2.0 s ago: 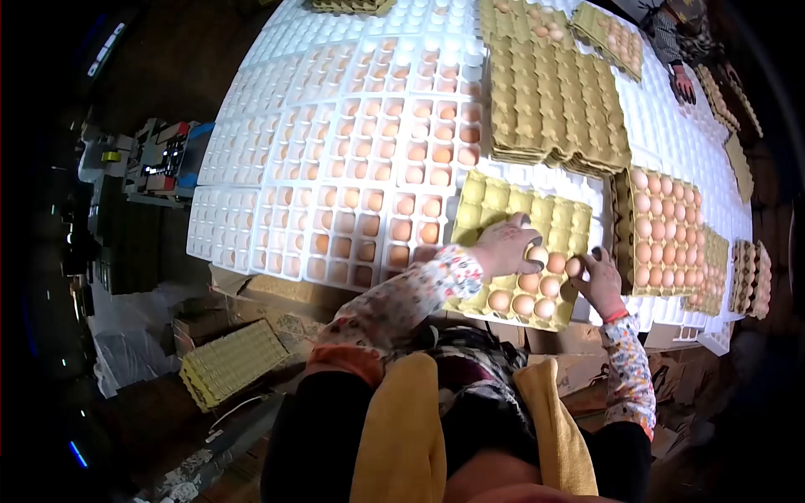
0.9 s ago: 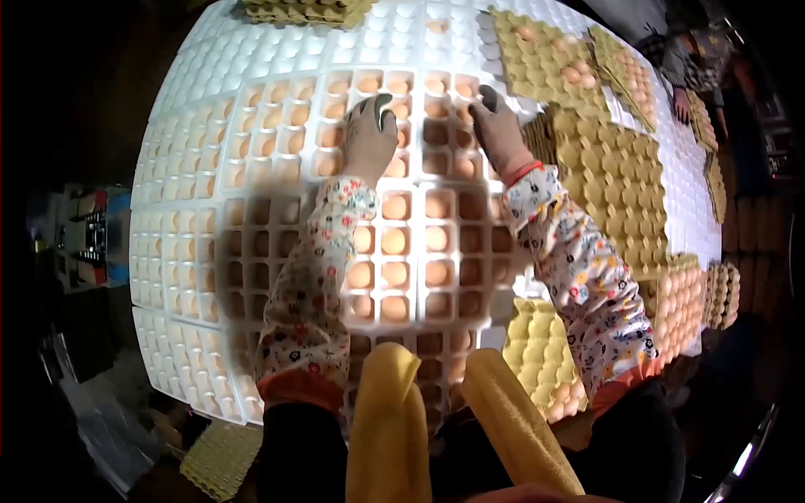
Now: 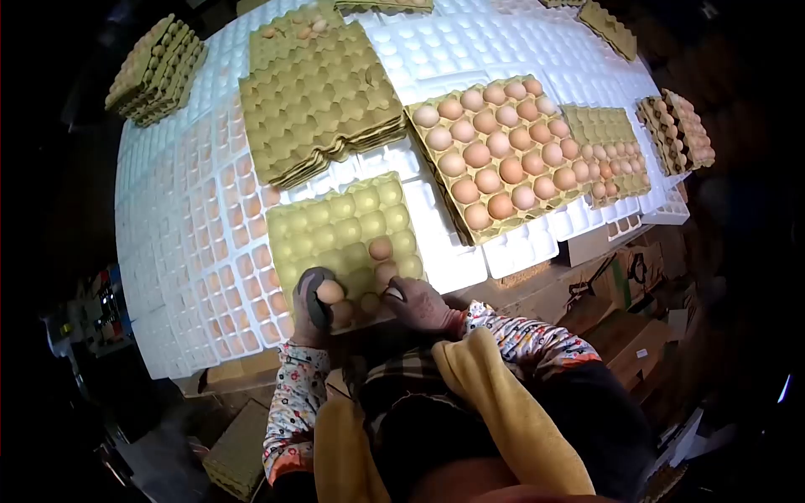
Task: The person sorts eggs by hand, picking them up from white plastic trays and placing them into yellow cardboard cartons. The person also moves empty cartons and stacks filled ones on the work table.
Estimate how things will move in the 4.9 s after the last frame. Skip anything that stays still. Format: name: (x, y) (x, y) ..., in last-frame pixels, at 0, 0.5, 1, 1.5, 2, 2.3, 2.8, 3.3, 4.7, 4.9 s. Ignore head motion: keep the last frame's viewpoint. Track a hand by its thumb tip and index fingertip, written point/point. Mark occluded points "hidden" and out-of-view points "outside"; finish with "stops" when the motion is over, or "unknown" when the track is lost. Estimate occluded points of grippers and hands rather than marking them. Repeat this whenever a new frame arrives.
yellow cardboard egg carton: (345, 249) (345, 249) (345, 249) (345, 249) (345, 249) (345, 249) (345, 249) (342, 258) (315, 99) (315, 99)
brown egg: (380, 249) (380, 249) (374, 224) hidden hidden hidden hidden hidden hidden hidden
brown egg: (330, 292) (299, 305) (307, 283) hidden hidden hidden hidden hidden hidden hidden
left hand: (340, 294)/(335, 279) (339, 324)/(331, 305) (307, 298)/(297, 271) (249, 120)/(256, 103) (223, 72)/(220, 70) (212, 78)/(208, 77) (191, 156)/(192, 150) (291, 274)/(274, 266) (467, 215)/(459, 194) (465, 199)/(451, 188)
right hand: (390, 304)/(389, 289) (390, 284)/(385, 261) (376, 261)/(374, 234) (208, 143)/(221, 125) (248, 78)/(243, 76) (236, 77)/(235, 73) (203, 83)/(203, 72) (389, 257)/(405, 242) (515, 214)/(501, 193) (532, 174)/(524, 158)

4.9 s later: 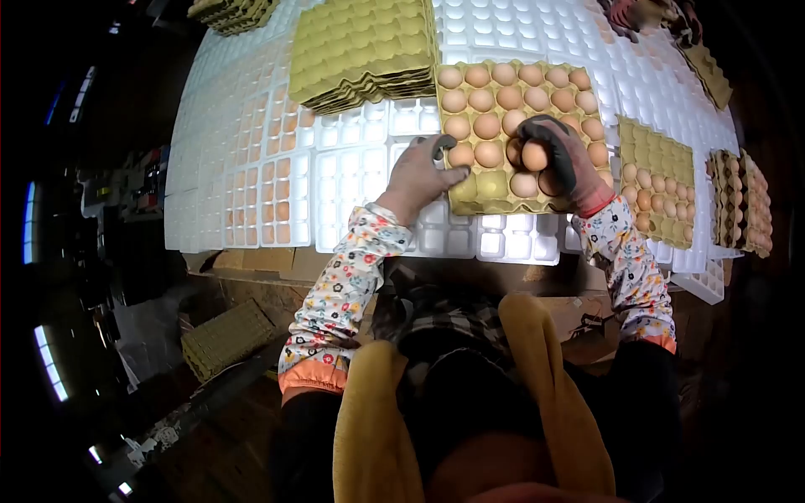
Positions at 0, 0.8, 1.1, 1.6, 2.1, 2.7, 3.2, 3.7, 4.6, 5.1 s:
brown egg: (535, 156) (481, 120) (343, 132) (372, 132) stops
left hand: (450, 162)/(445, 149) (372, 154)/(356, 138) (325, 146)/(308, 130) (338, 155)/(335, 138) (429, 78)/(433, 66) (496, 74)/(485, 52) (321, 164)/(305, 157) (296, 183)/(289, 170) (520, 175)/(523, 151) (514, 139)/(498, 111)
right hand: (522, 154)/(520, 136) (480, 134)/(478, 107) (340, 142)/(356, 124) (355, 155)/(363, 131) (492, 85)/(488, 76) (546, 56)/(535, 46) (447, 95)/(450, 86) (321, 192)/(321, 168) (568, 182)/(564, 158) (569, 142)/(565, 131)

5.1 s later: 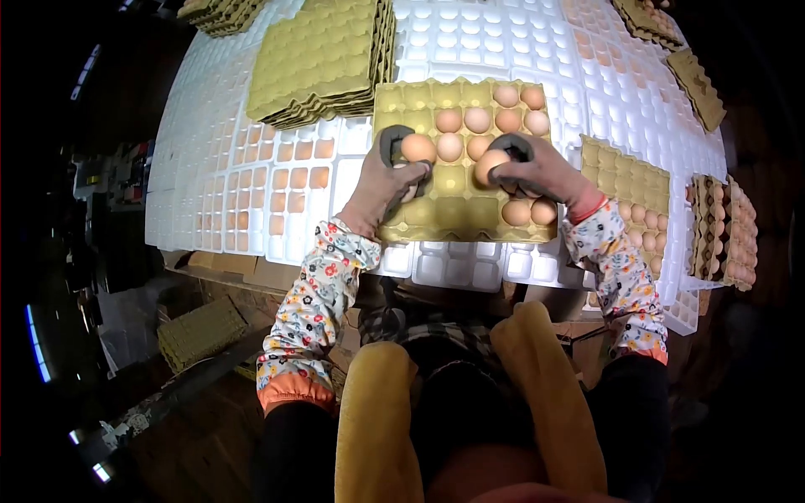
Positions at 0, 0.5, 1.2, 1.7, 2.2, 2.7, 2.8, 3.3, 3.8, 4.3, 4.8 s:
brown egg: (543, 211) (543, 211) (543, 211) (543, 211) (543, 211) (543, 211) (543, 211) (543, 211) (543, 211) (543, 211) (586, 194)
left hand: (435, 168)/(424, 137) (368, 201)/(345, 173) (253, 221)/(246, 213) (379, 174)/(367, 141) (491, 87)/(479, 81) (501, 72)/(505, 72) (514, 110)/(505, 98) (355, 253)/(329, 229) (301, 244)/(294, 231) (352, 174)/(341, 158) (521, 192)/(524, 158)
right hand: (495, 171)/(496, 157) (473, 164)/(471, 129) (302, 207)/(305, 191) (481, 173)/(492, 140) (559, 80)/(552, 73) (551, 106)/(545, 83) (533, 109)/(537, 84) (487, 119)/(481, 108) (330, 231)/(332, 210) (490, 260)/(521, 229) (582, 205)/(579, 183)

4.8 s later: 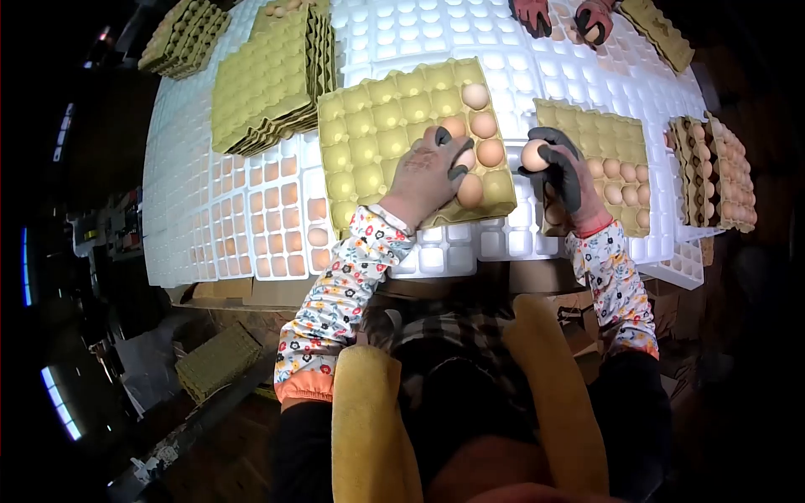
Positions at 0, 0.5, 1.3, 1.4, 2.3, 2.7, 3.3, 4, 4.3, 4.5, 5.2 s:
yellow cardboard egg carton: (413, 143) (413, 143) (413, 143) (413, 143) (413, 143) (413, 143) (413, 143) (317, 16) (317, 29) (338, 39) (305, 51)
brown egg: (469, 191) (469, 191) (340, 175) hidden hidden hidden hidden hidden hidden hidden hidden
left hand: (464, 169)/(461, 134) (449, 115)/(438, 111) (311, 205)/(304, 187) (309, 197)/(308, 177) (291, 191)/(287, 172) (313, 239)/(312, 226) (301, 213)/(308, 206) (225, 159)/(209, 147) (201, 201)/(192, 200) (202, 170)/(194, 169) (208, 134)/(220, 121)
right hand: (531, 168)/(524, 146) (522, 136)/(513, 109) (347, 188)/(341, 154) (316, 214)/(307, 195) (365, 130)/(358, 100) (476, 112)/(465, 76) (333, 255)/(329, 239) (309, 93)/(294, 70) outside outside (336, 48)/(336, 45)

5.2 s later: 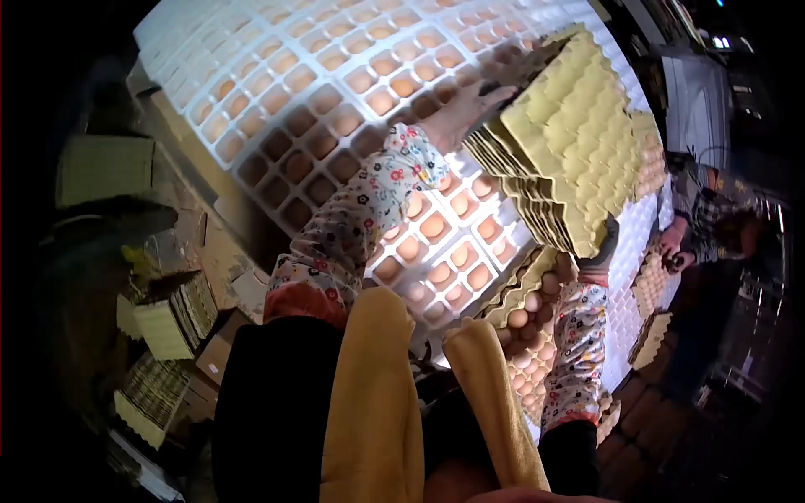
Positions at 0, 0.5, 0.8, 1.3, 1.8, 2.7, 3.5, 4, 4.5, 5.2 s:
yellow cardboard egg carton: (574, 136) (385, 174) (185, 388) (156, 336) (158, 329) hidden hidden hidden hidden hidden
stack of empty yellow egg cartons: (556, 153) (315, 279) (183, 418) (151, 344) (155, 333) hidden hidden hidden hidden hidden
left hand: (510, 92)/(512, 88) outside/(190, 422) outside/(187, 476) (135, 381)/(133, 372) (140, 335)/(136, 336) (481, 373)/(507, 354) (525, 328)/(533, 315) (521, 243)/(543, 224) (560, 190)/(570, 177) (565, 295)/(567, 277)
right hand: (605, 221)/(602, 208) (577, 308)/(551, 275) (236, 441)/(229, 402) (161, 344)/(169, 342) (169, 335)/(173, 332) (494, 381)/(513, 369) (542, 358)/(559, 339) (564, 293)/(578, 263) (589, 206)/(583, 199) (576, 310)/(576, 302)

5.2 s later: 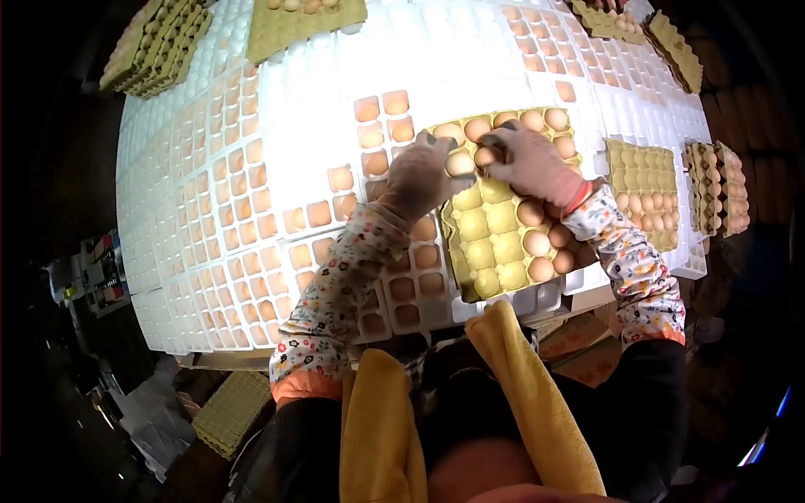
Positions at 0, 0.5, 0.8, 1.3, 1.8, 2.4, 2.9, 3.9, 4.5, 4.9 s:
left hand: (461, 166)/(447, 149) (449, 157)/(446, 122) (318, 184)/(293, 173) (290, 154)/(280, 142) (300, 142)/(289, 130) (521, 99)/(512, 97) (519, 127)/(509, 117) (269, 99)/(260, 92) (369, 115)/(362, 99) (537, 181)/(532, 166)
right hand: (495, 158)/(491, 148) (488, 137)/(477, 108) (438, 128)/(440, 104) (318, 149)/(317, 131) (446, 195)/(441, 170) (590, 120)/(584, 103) (607, 136)/(587, 123) (304, 99)/(308, 86) (466, 243)/(457, 222) (579, 181)/(569, 153)

